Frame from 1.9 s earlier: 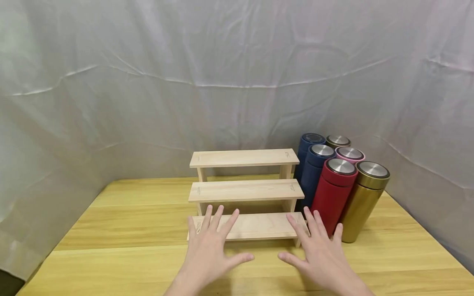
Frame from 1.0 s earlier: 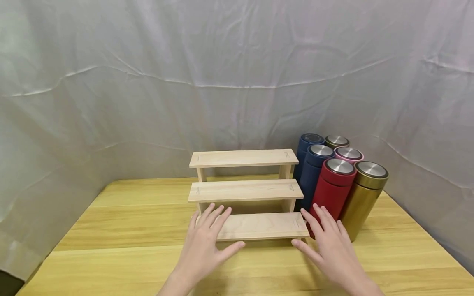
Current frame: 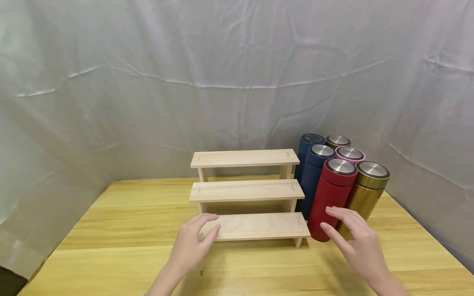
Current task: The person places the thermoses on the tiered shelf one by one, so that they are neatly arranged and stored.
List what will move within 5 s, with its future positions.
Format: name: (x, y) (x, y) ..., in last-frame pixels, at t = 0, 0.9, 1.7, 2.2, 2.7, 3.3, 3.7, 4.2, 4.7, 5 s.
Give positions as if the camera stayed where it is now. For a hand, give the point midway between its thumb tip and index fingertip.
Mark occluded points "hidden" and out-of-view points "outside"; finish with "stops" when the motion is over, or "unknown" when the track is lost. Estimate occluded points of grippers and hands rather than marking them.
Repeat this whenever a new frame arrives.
left hand: (220, 222) (205, 219) (200, 220) (201, 224) stops
right hand: (323, 217) (364, 211) (387, 204) (375, 201) (361, 204) (361, 205) (367, 204) (370, 205) (374, 206) (369, 205)

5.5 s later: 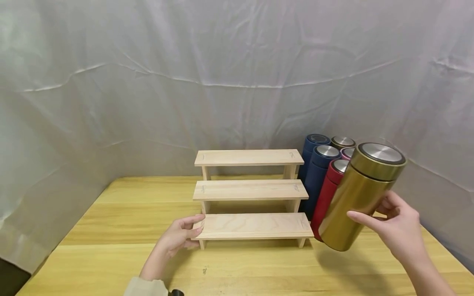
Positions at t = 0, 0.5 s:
gold thermos: (362, 197) (342, 189)
right hand: (358, 202) (338, 194)

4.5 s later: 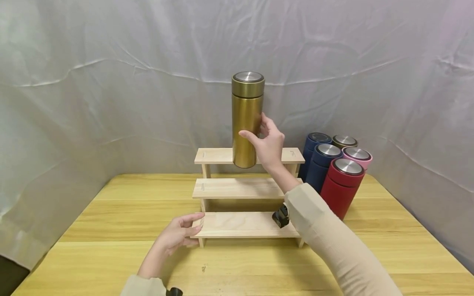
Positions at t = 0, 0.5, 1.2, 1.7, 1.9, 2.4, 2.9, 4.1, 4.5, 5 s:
gold thermos: (247, 120) (245, 119) (245, 117) (245, 118) (244, 117) (233, 114) (227, 114) stops
right hand: (251, 121) (250, 120) (252, 126) (253, 133) (253, 133) (242, 137) (236, 137) (252, 148) (260, 156) (269, 168)

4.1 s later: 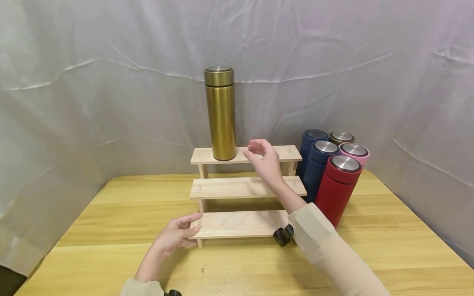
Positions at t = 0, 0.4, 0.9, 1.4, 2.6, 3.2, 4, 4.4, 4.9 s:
right hand: (247, 147) (256, 156) (265, 167) (274, 177) (315, 202) (337, 209) (357, 203) (350, 197) (341, 197)

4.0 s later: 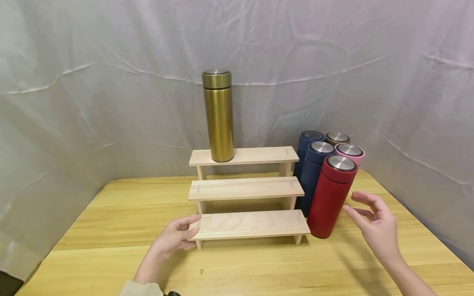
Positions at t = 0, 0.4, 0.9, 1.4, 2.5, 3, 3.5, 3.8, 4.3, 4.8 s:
red thermos: (331, 197) (331, 197) (331, 196) (331, 196) (335, 192) (340, 181) (338, 169) (330, 164) (318, 150) (305, 136)
right hand: (354, 202) (347, 196) (338, 196) (333, 196) (338, 192) (341, 182) (338, 168) (330, 163) (317, 151) (304, 136)

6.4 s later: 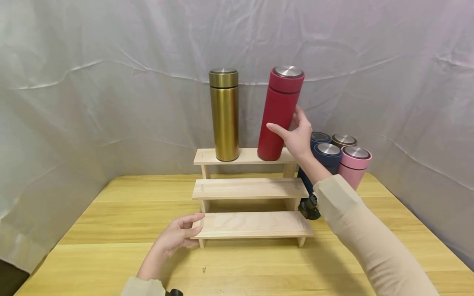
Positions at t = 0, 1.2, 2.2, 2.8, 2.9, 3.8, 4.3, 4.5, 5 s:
right hand: (279, 112) (275, 107) (280, 117) (284, 124) (285, 125) (293, 148) (304, 161) (307, 166) (313, 176)

